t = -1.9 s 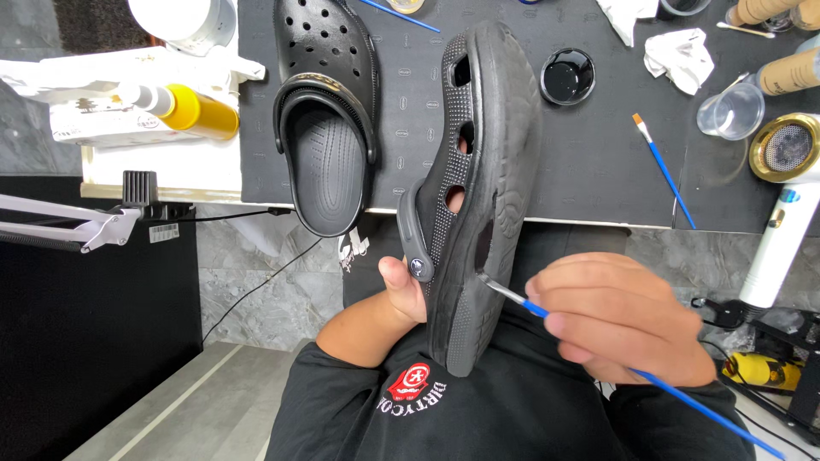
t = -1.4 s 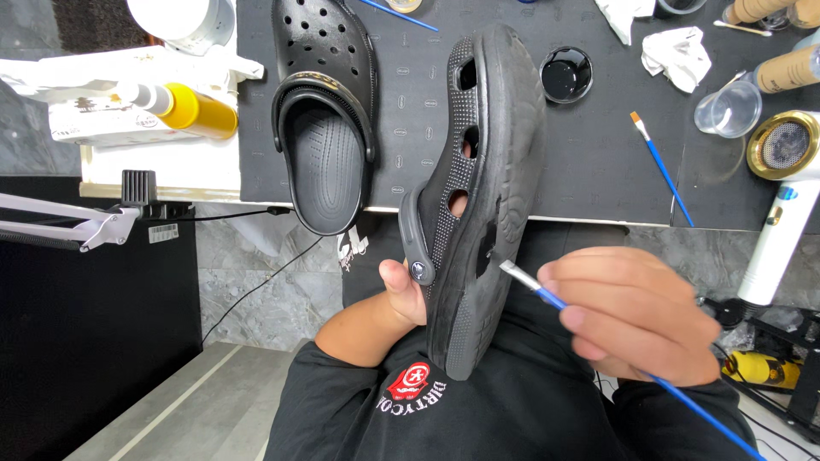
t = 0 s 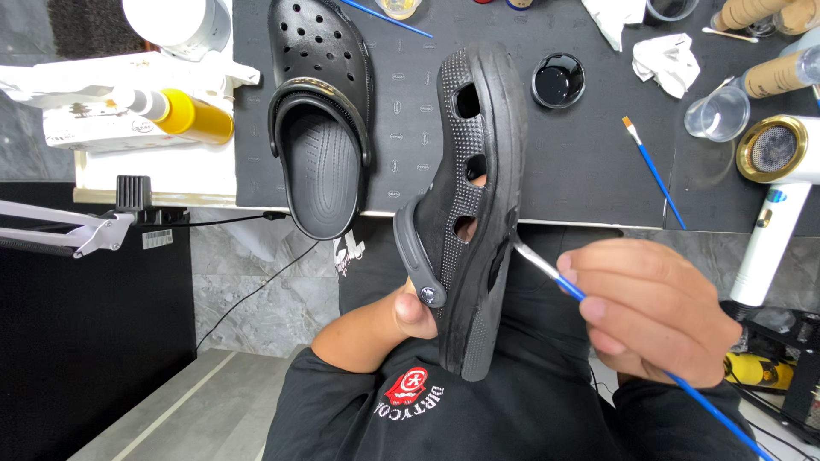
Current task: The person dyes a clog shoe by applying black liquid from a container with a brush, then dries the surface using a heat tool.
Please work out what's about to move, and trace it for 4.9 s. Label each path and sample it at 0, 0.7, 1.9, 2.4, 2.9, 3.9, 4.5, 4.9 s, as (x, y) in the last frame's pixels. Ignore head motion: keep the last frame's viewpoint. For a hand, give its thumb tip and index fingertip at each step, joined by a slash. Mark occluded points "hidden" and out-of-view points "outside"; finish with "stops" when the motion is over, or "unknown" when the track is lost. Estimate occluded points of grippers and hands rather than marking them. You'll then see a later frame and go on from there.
blue-handled paintbrush: (643, 348) (668, 339) (648, 368) (662, 354) (674, 299) (647, 368) (635, 376) (628, 377)
left hand: (402, 302)/(489, 275) (423, 314)/(501, 290) (391, 279)/(485, 258) (394, 286)/(488, 261) (396, 289)/(490, 269) (402, 287)/(492, 260) (390, 285)/(487, 264) (379, 261)/(467, 221)
right hand: (595, 320)/(598, 292) (611, 309)/(622, 280) (571, 345)/(578, 312) (582, 324)/(588, 292) (598, 293)/(584, 270) (570, 323)/(578, 294) (562, 333)/(571, 302) (554, 340)/(565, 310)

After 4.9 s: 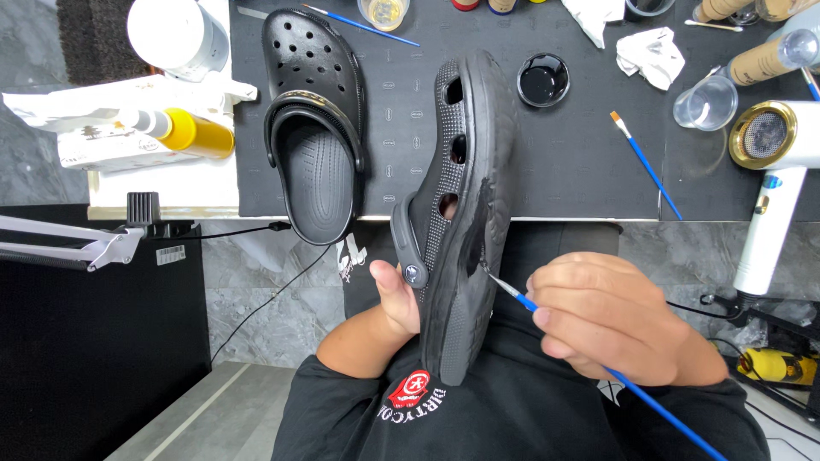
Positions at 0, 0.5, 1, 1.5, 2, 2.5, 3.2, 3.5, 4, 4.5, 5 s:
black clog shoe: (464, 215) (464, 215) (471, 222) (481, 224) (482, 218) (480, 215) (472, 216) stops
blue-handled paintbrush: (605, 368) (635, 342) (654, 294) (615, 326) (601, 294) (607, 308) (604, 308) (606, 320) (597, 317) (601, 330) (605, 320)
left hand: (373, 266)/(458, 224) (365, 262)/(462, 218) (367, 251)/(472, 216) (375, 242)/(467, 203) (378, 237)/(471, 207) (383, 246)/(482, 227) (385, 244)/(478, 216) (384, 243)/(479, 219) (377, 239)/(474, 221) (375, 241)/(468, 219) (375, 244)/(471, 226)
right hand: (534, 334)/(543, 304) (562, 317)/(559, 286) (595, 270)/(574, 250) (560, 309)/(555, 277) (544, 285)/(548, 254) (542, 286)/(548, 254) (543, 276)/(552, 249) (537, 286)/(548, 259) (533, 298)/(541, 266) (541, 311)/(543, 276) (541, 304)/(542, 268)

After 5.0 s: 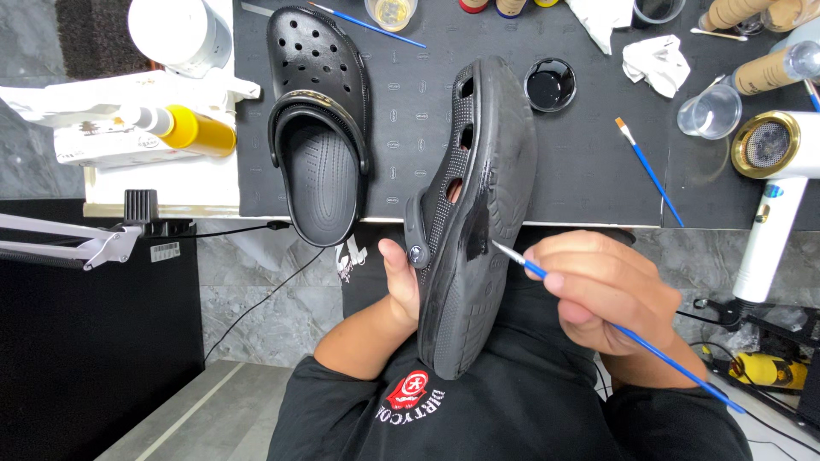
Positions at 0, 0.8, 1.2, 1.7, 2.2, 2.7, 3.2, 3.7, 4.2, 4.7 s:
black clog shoe: (474, 218) (474, 217) (470, 210) (451, 214) (450, 212) (453, 208) (466, 214) (471, 218) (453, 213) (452, 215)
blue-handled paintbrush: (616, 325) (627, 341) (670, 270) (630, 76) (609, 72) (631, 225) (615, 259) (620, 294) (666, 160) (630, 71)
left hand: (380, 243)/(477, 228) (383, 267)/(481, 243) (382, 265)/(477, 215) (373, 262)/(452, 209) (371, 258)/(446, 203) (368, 249)/(450, 189) (374, 274)/(459, 218) (380, 289)/(471, 268) (368, 274)/(451, 211) (368, 261)/(447, 194)
right hand: (552, 308)/(553, 272) (568, 345)/(554, 301) (669, 244)/(644, 245) (603, 56)/(591, 72) (583, 61)/(578, 76) (628, 224)/(602, 227) (585, 269)/(554, 259) (592, 301)/(563, 275) (657, 138)/(646, 144) (597, 54)/(591, 71)

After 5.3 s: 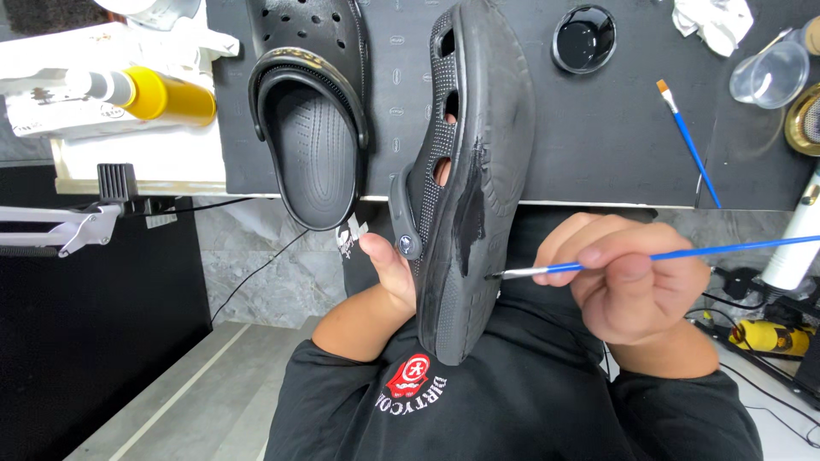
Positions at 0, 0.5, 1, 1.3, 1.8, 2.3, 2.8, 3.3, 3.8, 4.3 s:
black clog shoe: (470, 182) (476, 188) (478, 190) stops
blue-handled paintbrush: (656, 257) (652, 269) (644, 286) (643, 284) (641, 265) (641, 339) (652, 349) (653, 357) (640, 352) (627, 362)
left hand: (357, 236)/(459, 178) (364, 256)/(465, 177) (370, 259)/(466, 188) (374, 261)/(466, 195) (381, 263)/(478, 202) (386, 267)/(481, 209) (395, 279)/(492, 251) (396, 284)/(494, 259) (393, 286)/(489, 236) (396, 284)/(499, 242)
right hand: (635, 272)/(594, 253) (617, 274)/(580, 260) (602, 298)/(563, 290) (602, 296)/(566, 289) (613, 274)/(576, 263) (602, 344)/(572, 305) (620, 355)/(597, 306) (616, 343)/(601, 292) (598, 348)/(590, 302) (585, 361)/(584, 307)

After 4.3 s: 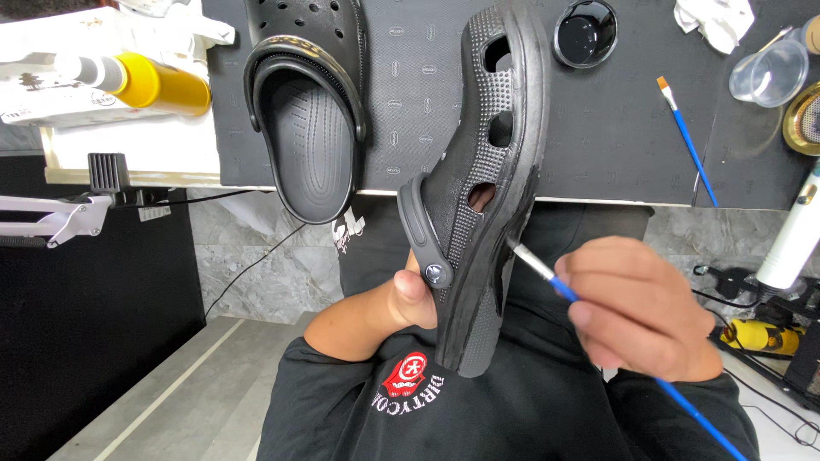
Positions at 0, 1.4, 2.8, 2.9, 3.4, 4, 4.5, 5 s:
blue-handled paintbrush: (637, 360) (671, 334) (641, 377) (640, 386) (651, 383) (676, 332) (647, 363) (646, 380)
left hand: (399, 278)/(502, 237) (407, 294)/(504, 259) (399, 279)/(503, 253) (392, 274)/(488, 202) (372, 268)/(476, 261) (360, 259)/(475, 214) (355, 254)/(473, 195) (357, 258)/(470, 200)
right hand: (595, 358)/(593, 303) (615, 329)/(621, 277) (593, 382)/(569, 319) (596, 404)/(569, 341) (599, 393)/(572, 331) (691, 359)/(636, 301) (589, 359)/(570, 314) (578, 360)/(574, 330)

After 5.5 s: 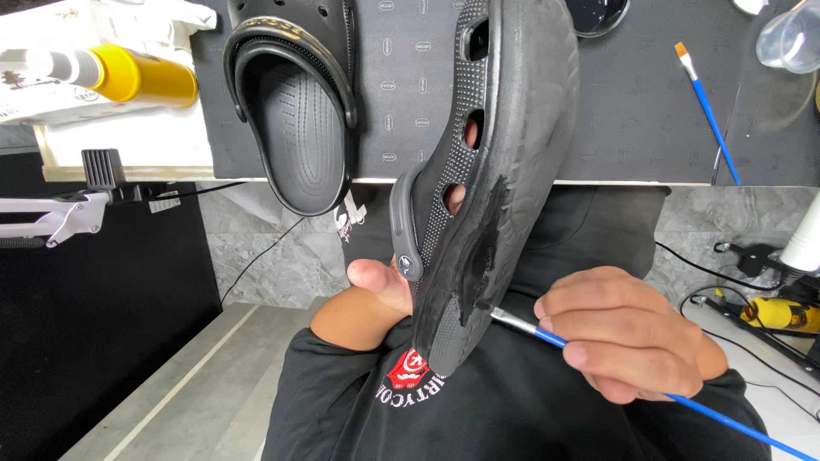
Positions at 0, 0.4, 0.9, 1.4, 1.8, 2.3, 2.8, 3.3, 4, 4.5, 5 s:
blue-handled paintbrush: (646, 387) (632, 386) (644, 387) (655, 335) (662, 344) (654, 334) (668, 342) (669, 367) (653, 384) (689, 384) (681, 361)
left hand: (355, 265)/(465, 199) (355, 271)/(459, 198) (354, 273)/(463, 202) (351, 270)/(466, 197) (361, 273)/(474, 204) (357, 268)/(470, 207) (355, 269)/(473, 196) (354, 266)/(478, 190) (354, 258)/(468, 182) (357, 239)/(487, 216) (357, 246)/(484, 183)
right hand: (622, 406)/(580, 341) (611, 411)/(571, 345) (629, 404)/(584, 342) (593, 331)/(564, 294) (637, 348)/(591, 302) (598, 341)/(567, 303) (606, 337)/(591, 292) (608, 359)/(598, 307) (568, 360)/(580, 319) (611, 368)/(604, 311) (589, 332)/(576, 285)

